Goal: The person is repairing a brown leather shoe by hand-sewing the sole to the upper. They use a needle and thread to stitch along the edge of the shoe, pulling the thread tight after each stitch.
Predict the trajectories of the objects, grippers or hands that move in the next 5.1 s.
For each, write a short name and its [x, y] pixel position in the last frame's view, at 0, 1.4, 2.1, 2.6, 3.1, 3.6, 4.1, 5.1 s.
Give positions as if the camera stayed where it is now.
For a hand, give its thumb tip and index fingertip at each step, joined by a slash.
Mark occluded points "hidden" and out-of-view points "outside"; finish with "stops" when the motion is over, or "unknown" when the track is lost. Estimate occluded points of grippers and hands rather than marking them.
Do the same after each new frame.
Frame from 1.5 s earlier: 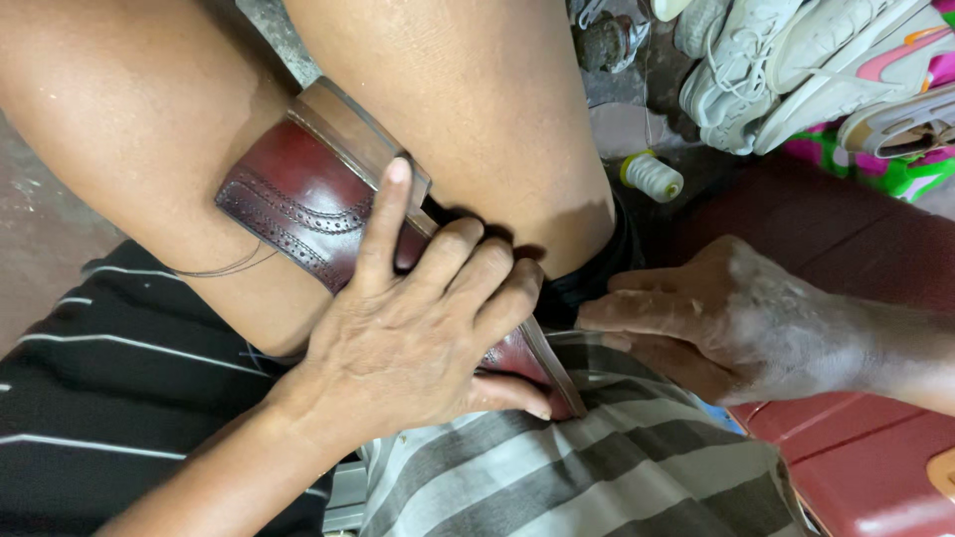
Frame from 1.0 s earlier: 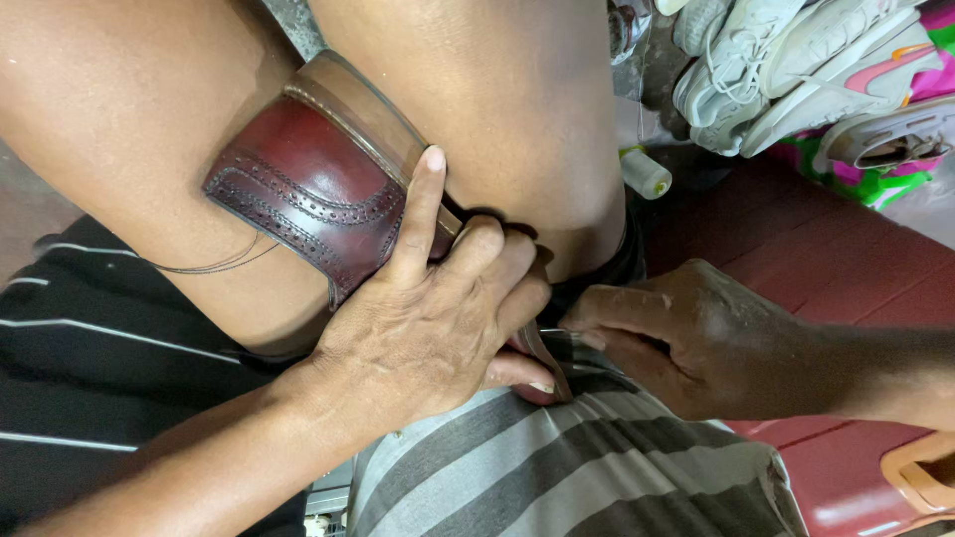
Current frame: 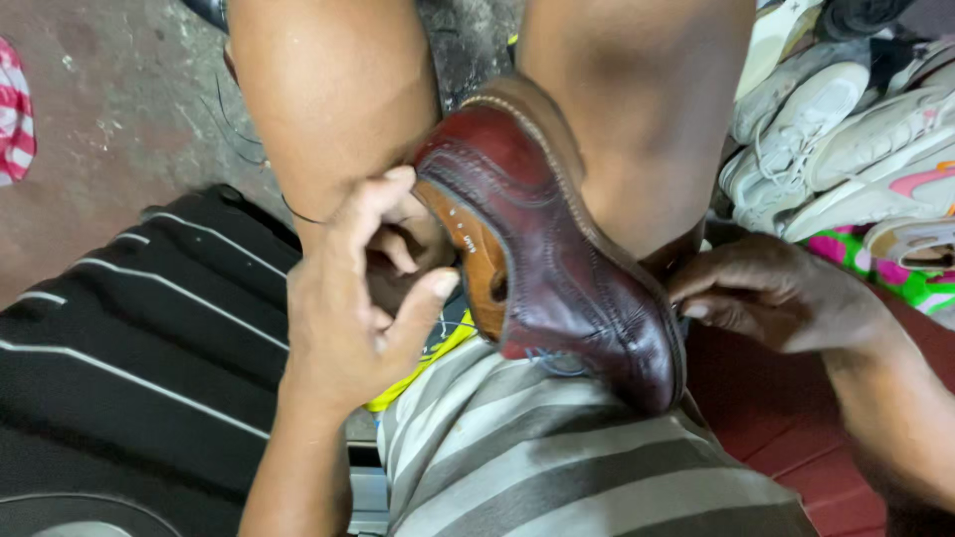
reddish-brown leather brogue shoe: [549, 261] [522, 260] [541, 249] [526, 239] [516, 257] [487, 271] [503, 257] [468, 261]
wooden-handled stitching awl: [686, 307] hidden [721, 263] [721, 263] [721, 263] [721, 263] [721, 263] [641, 292]
black sewing thread: [303, 215] [331, 227] [352, 209] [317, 212] [290, 217] [295, 225] [299, 232] [296, 240]
left hand: [444, 267]/[393, 189] [471, 296]/[479, 268] [442, 295]/[428, 268] [370, 305]/[396, 312] [450, 328]/[445, 315] [474, 319]/[491, 299] [484, 319]/[495, 301] [470, 323]/[471, 289]
right hand: [689, 322]/[668, 311] [579, 440]/[580, 333] [503, 361]/[494, 353] [500, 399]/[497, 368] [504, 417]/[532, 391] [503, 446]/[517, 405] [514, 452]/[496, 400] [675, 310]/[629, 284]

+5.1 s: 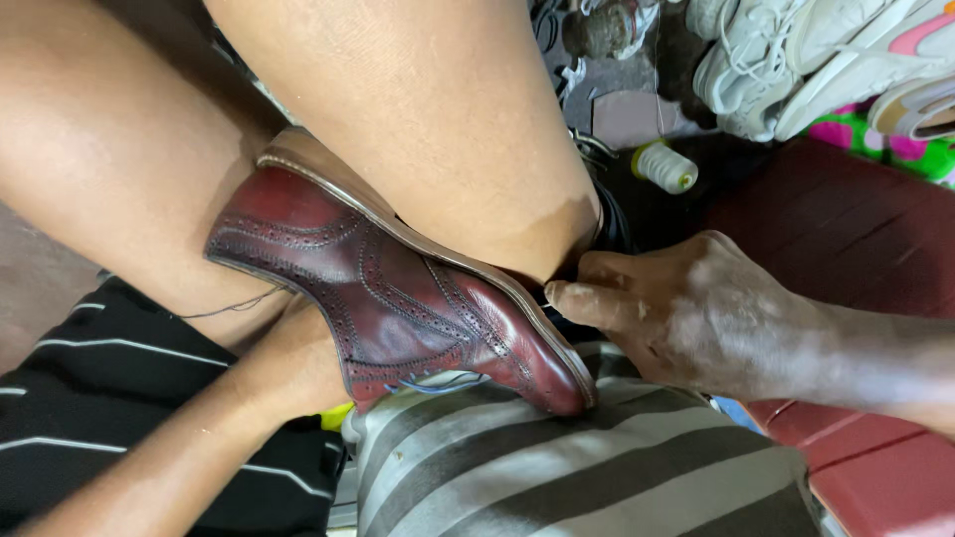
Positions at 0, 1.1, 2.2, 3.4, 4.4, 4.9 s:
wooden-handled stitching awl: [575, 295] [567, 301] [604, 281] hidden hidden hidden
black sewing thread: [236, 307] [239, 313] [237, 314] [595, 303] [575, 260] [579, 277]
left hand: [417, 354]/[414, 318] [435, 348]/[416, 324] [399, 383]/[406, 332] [571, 293]/[569, 266] [606, 390]/[610, 157] [617, 375]/[614, 145]
right hand: [622, 304]/[558, 291] [604, 333]/[558, 295] [580, 328]/[637, 262] [622, 333]/[635, 264] [625, 185]/[649, 189] [654, 303]/[630, 253]

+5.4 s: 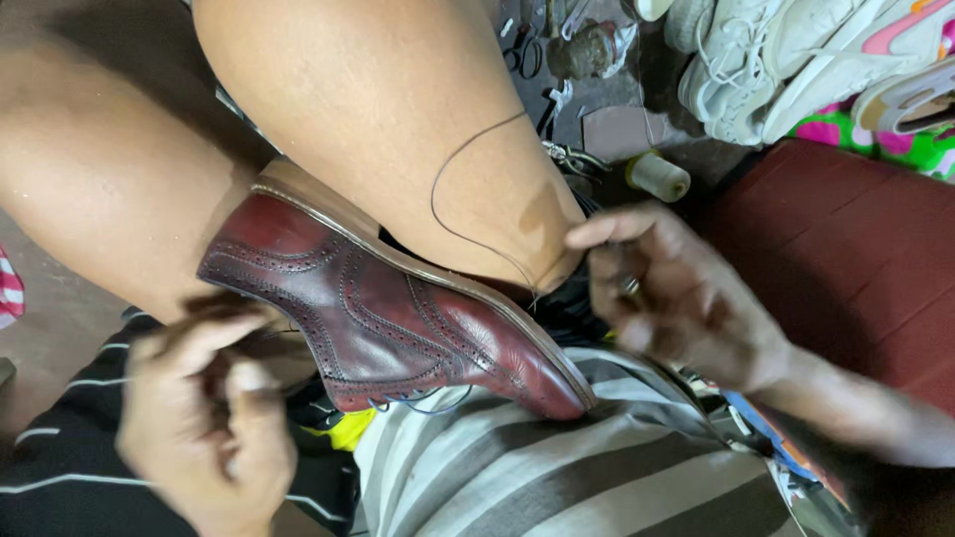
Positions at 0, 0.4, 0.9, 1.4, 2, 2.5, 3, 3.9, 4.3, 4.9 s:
reddish-brown leather brogue shoe: [391, 306] [399, 291] [406, 295] [396, 298] [397, 303] [397, 306] [389, 297] [373, 338] [412, 313] [417, 307]
wooden-handled stitching awl: [627, 283] [569, 297] [578, 293] [583, 312] [579, 308] [672, 237] [548, 228] [522, 325] [533, 355] [544, 388]
black sewing thread: [448, 224] [451, 188] [456, 188] [428, 202] [211, 303] [226, 290] [224, 295] [538, 232] [572, 276] [194, 304]
left hand: [256, 343]/[246, 317] [177, 373]/[145, 422] [232, 319]/[216, 314] [310, 332]/[311, 331] [305, 331]/[292, 351] [318, 359]/[337, 320] [368, 356]/[353, 344] [465, 414]/[396, 310] [486, 432]/[439, 369] [505, 434]/[456, 355]
right hand: [620, 341]/[585, 235] [515, 373]/[507, 263] [530, 366]/[518, 263] [566, 397]/[532, 240] [563, 377]/[530, 286] [654, 248]/[637, 265] [520, 251]/[541, 283] [497, 335]/[522, 359] [613, 290]/[596, 261] [579, 383]/[532, 367]

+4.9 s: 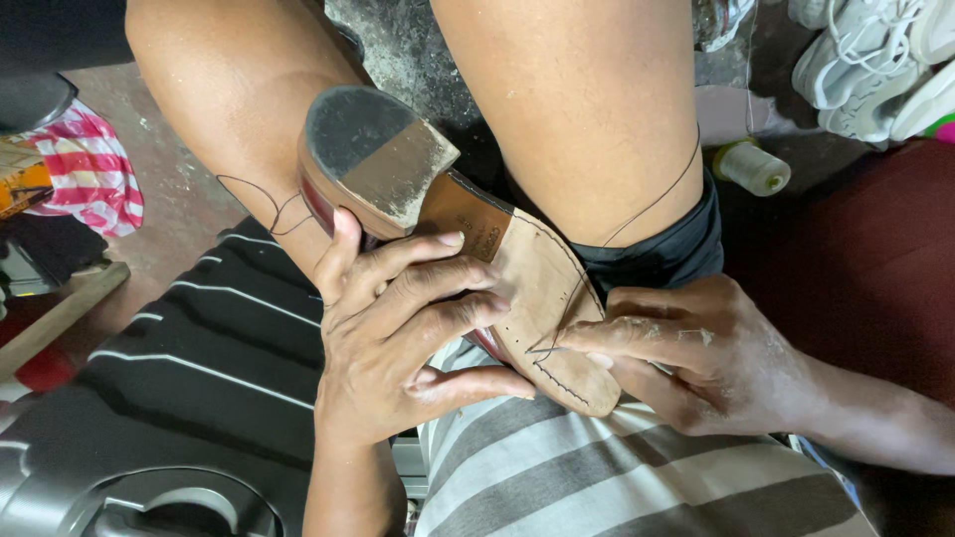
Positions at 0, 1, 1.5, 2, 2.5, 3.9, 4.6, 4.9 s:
reddish-brown leather brogue shoe: [466, 251] [434, 240] [411, 219] [406, 213] [437, 251] [449, 220] [484, 226] [489, 234]
wooden-handled stitching awl: [582, 348] [599, 306] [607, 301] [616, 295] [625, 289] [668, 220] stops
black sewing thread: [619, 231] [619, 231] [619, 231] [619, 231] [619, 231] [335, 235] [298, 262] [322, 248]
left hand: [536, 389]/[497, 305] [542, 376]/[523, 274] [540, 340]/[545, 229] [543, 336]/[551, 225] [393, 295]/[349, 268] [297, 242]/[281, 253] [401, 298]/[388, 297] [398, 290]/[427, 299]
right hand: [616, 354]/[571, 329] [639, 327]/[590, 298] [636, 320]/[577, 279] [578, 327]/[541, 284] [618, 313]/[626, 285] [473, 333]/[409, 301] [511, 348]/[490, 322] [477, 350]/[473, 339]

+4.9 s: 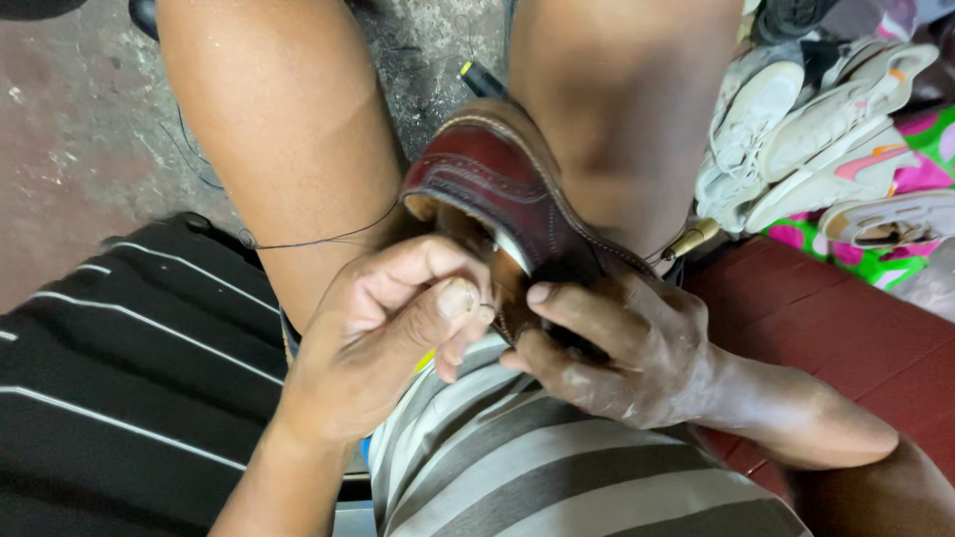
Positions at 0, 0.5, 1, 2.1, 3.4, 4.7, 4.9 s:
reddish-brown leather brogue shoe: [545, 239] [517, 255] [520, 256] [477, 263] [486, 238] [492, 250] [497, 252]
wooden-handled stitching awl: [686, 242] [686, 242] [686, 242] [635, 286] [635, 276] [654, 251] [685, 225]
black sewing thread: [328, 239] [327, 242] [332, 239] [316, 255] [338, 229] [362, 222] [635, 240]
left hand: [468, 280]/[491, 294] [462, 296]/[468, 299] [454, 339]/[479, 296] [450, 333]/[460, 299] [488, 313]/[488, 273] [459, 307]/[460, 252] [388, 262]/[398, 208]
right hand: [510, 357]/[528, 340] [466, 430]/[489, 397] [474, 423]/[501, 395] [667, 309]/[634, 273] [631, 297]/[623, 244] [623, 284]/[674, 245] [656, 247]/[724, 228]

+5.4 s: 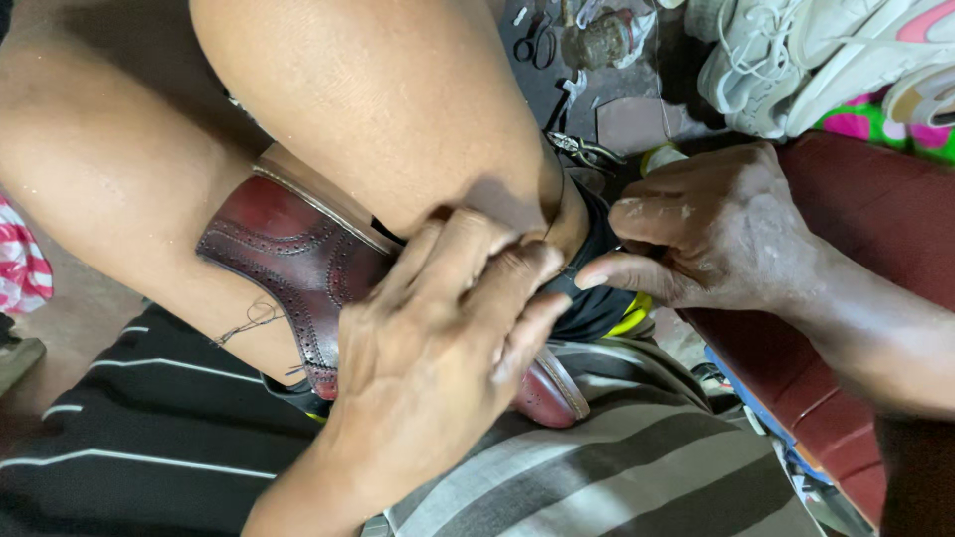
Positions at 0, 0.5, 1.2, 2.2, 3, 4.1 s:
wooden-handled stitching awl: [621, 248] [626, 243] [583, 263] [656, 275] hidden hidden
black sewing thread: [552, 239] [546, 264] [544, 249] [549, 211] [536, 314] [500, 257]
left hand: [553, 309]/[541, 255] [519, 279]/[515, 249] [518, 309]/[506, 285] [461, 314]/[496, 230] [545, 362]/[511, 204] [570, 397]/[506, 162]
right hand: [586, 288]/[667, 240] [593, 282]/[666, 234] [563, 296]/[598, 258] [603, 306]/[589, 280] [540, 353]/[553, 345] [654, 288]/[625, 235]

